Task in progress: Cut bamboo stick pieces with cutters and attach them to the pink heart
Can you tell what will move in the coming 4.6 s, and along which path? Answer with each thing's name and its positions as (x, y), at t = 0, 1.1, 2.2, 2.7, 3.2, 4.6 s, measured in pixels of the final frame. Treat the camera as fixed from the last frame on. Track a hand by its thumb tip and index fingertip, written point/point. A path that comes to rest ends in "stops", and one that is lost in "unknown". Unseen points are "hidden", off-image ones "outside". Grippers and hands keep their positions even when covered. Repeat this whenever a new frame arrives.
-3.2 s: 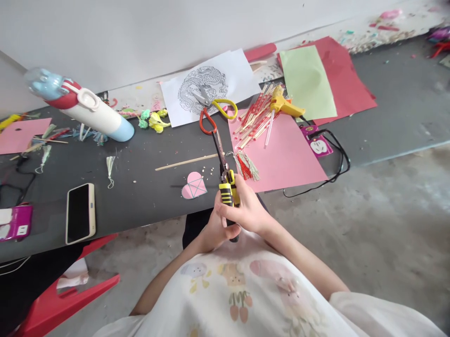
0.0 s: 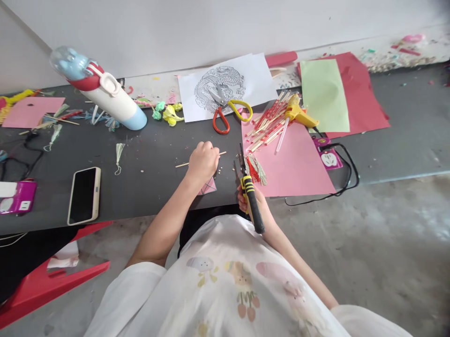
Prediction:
yellow and black cutters: (246, 184) (251, 190) (248, 189) (245, 183) (246, 174) (241, 193)
long bamboo stick: (201, 159) (205, 163) (198, 169) (203, 162) (212, 144) (190, 179)
left hand: (217, 155)/(217, 157) (226, 159)/(229, 159) (228, 164)/(228, 165) (230, 166)/(229, 163) (254, 220)/(243, 182) (225, 170)/(220, 174)
right hand: (243, 185)/(239, 190) (256, 206)/(238, 193) (251, 202)/(237, 193) (245, 192)/(236, 188) (239, 183)/(240, 180) (241, 207)/(235, 200)

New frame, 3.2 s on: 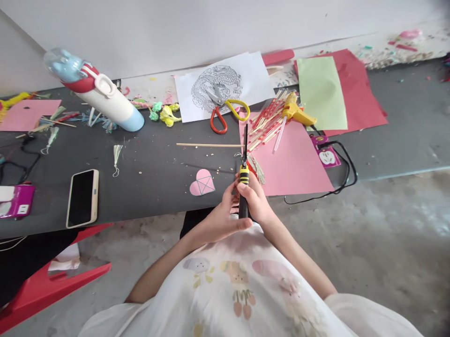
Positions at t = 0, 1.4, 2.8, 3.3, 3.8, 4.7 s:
yellow and black cutters: (244, 174) (239, 193) (237, 191) (240, 188) (240, 188) (232, 184)
long bamboo stick: (210, 145) (188, 180) (193, 177) (195, 171) (181, 167) (182, 167)
left hand: (253, 221)/(241, 182) (223, 171)/(218, 174) (214, 168)/(216, 173) (208, 173)/(215, 173) (203, 159)/(205, 156) (215, 167)/(212, 174)
right hand: (237, 183)/(238, 180) (239, 208)/(233, 200) (239, 201)/(229, 198) (237, 202)/(233, 194) (235, 198)/(236, 192) (232, 197)/(243, 180)

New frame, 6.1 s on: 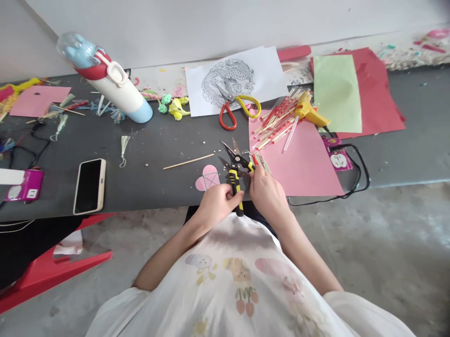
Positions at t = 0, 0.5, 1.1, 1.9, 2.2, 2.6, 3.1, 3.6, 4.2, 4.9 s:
yellow and black cutters: (239, 170) (239, 171) (238, 175) (272, 154) (272, 155) (276, 154) stops
left hand: (244, 192)/(230, 202) (242, 194)/(228, 206) (229, 169)/(226, 155) (240, 185)/(242, 188) (239, 184)/(242, 187) (239, 184)/(242, 187) (243, 186)/(245, 189) (243, 184)/(251, 165) (247, 194)/(264, 181) (234, 156)/(236, 158)
right hand: (252, 175)/(252, 177) (253, 175)/(253, 178) (252, 176)/(252, 178) (282, 156)/(288, 158) (294, 155)/(291, 152) (336, 157)/(322, 149) (335, 163)/(291, 147) (324, 162)/(278, 148) (306, 163)/(272, 153) (278, 169)/(272, 184)

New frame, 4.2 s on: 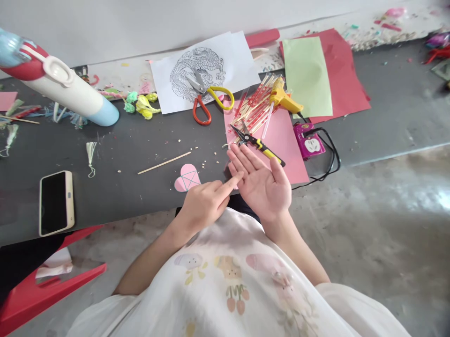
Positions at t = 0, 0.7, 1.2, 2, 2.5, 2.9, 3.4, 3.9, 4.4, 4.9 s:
tiny bamboo piece: hidden hidden (218, 160) (203, 170) (198, 175) (200, 179) (202, 180) (202, 181) (203, 177) (204, 177)
left hand: (224, 191)/(240, 176) (211, 153)/(214, 154) (217, 155)/(217, 156) (198, 175)/(199, 178) (192, 178)/(193, 183) (196, 180)/(198, 182) (199, 183)/(202, 180) (201, 182)/(206, 181) (204, 176)/(207, 180) (205, 179)/(204, 181)
right hand: (274, 154)/(242, 147) (252, 162)/(249, 178) (238, 166)/(231, 158) (210, 173)/(206, 176) (205, 177)/(203, 181) (203, 179)/(203, 181) (209, 183)/(210, 181) (212, 182)/(214, 184) stops

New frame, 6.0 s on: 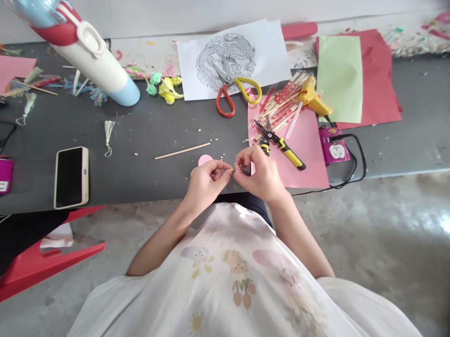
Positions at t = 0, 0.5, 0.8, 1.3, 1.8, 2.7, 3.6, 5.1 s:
tiny bamboo piece: (233, 169) (233, 170) (233, 170) (222, 165) (233, 179) (223, 157) (216, 170) (203, 182)
left hand: (232, 171)/(230, 173) (230, 171)/(230, 173) (231, 172)/(230, 173) (221, 167)/(220, 170) (231, 183)/(237, 182) (221, 157)/(221, 158) (218, 168)/(218, 176) (199, 186)/(202, 185)
right hand: (240, 169)/(249, 168) (240, 174)/(244, 172) (239, 174)/(241, 171) (293, 138)/(259, 123) (288, 145)/(242, 129) (271, 144)/(251, 156) (223, 171)/(216, 173) (208, 183)/(206, 183)

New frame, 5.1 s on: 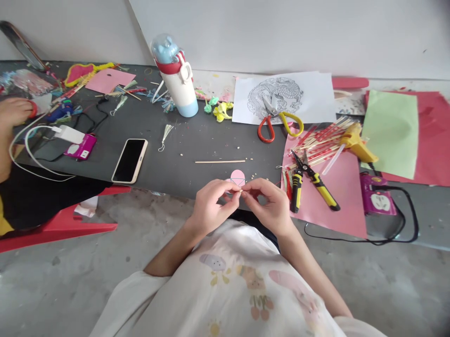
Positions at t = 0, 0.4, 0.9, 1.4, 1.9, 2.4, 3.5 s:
tiny bamboo piece: (240, 190) (244, 194) (272, 192) (261, 183) (254, 188) (248, 195) (267, 178)
left hand: (236, 193)/(239, 193) (237, 198)/(243, 197) (233, 194)/(240, 195) (233, 192)/(237, 195) (250, 190)/(250, 189) (249, 199)/(249, 199) (240, 189)/(239, 191)
right hand: (244, 192)/(242, 192) (247, 197)/(246, 197) (274, 195)/(273, 193) (266, 187)/(261, 181) (259, 187)/(254, 182) (255, 200)/(248, 197) (271, 178)/(268, 180)

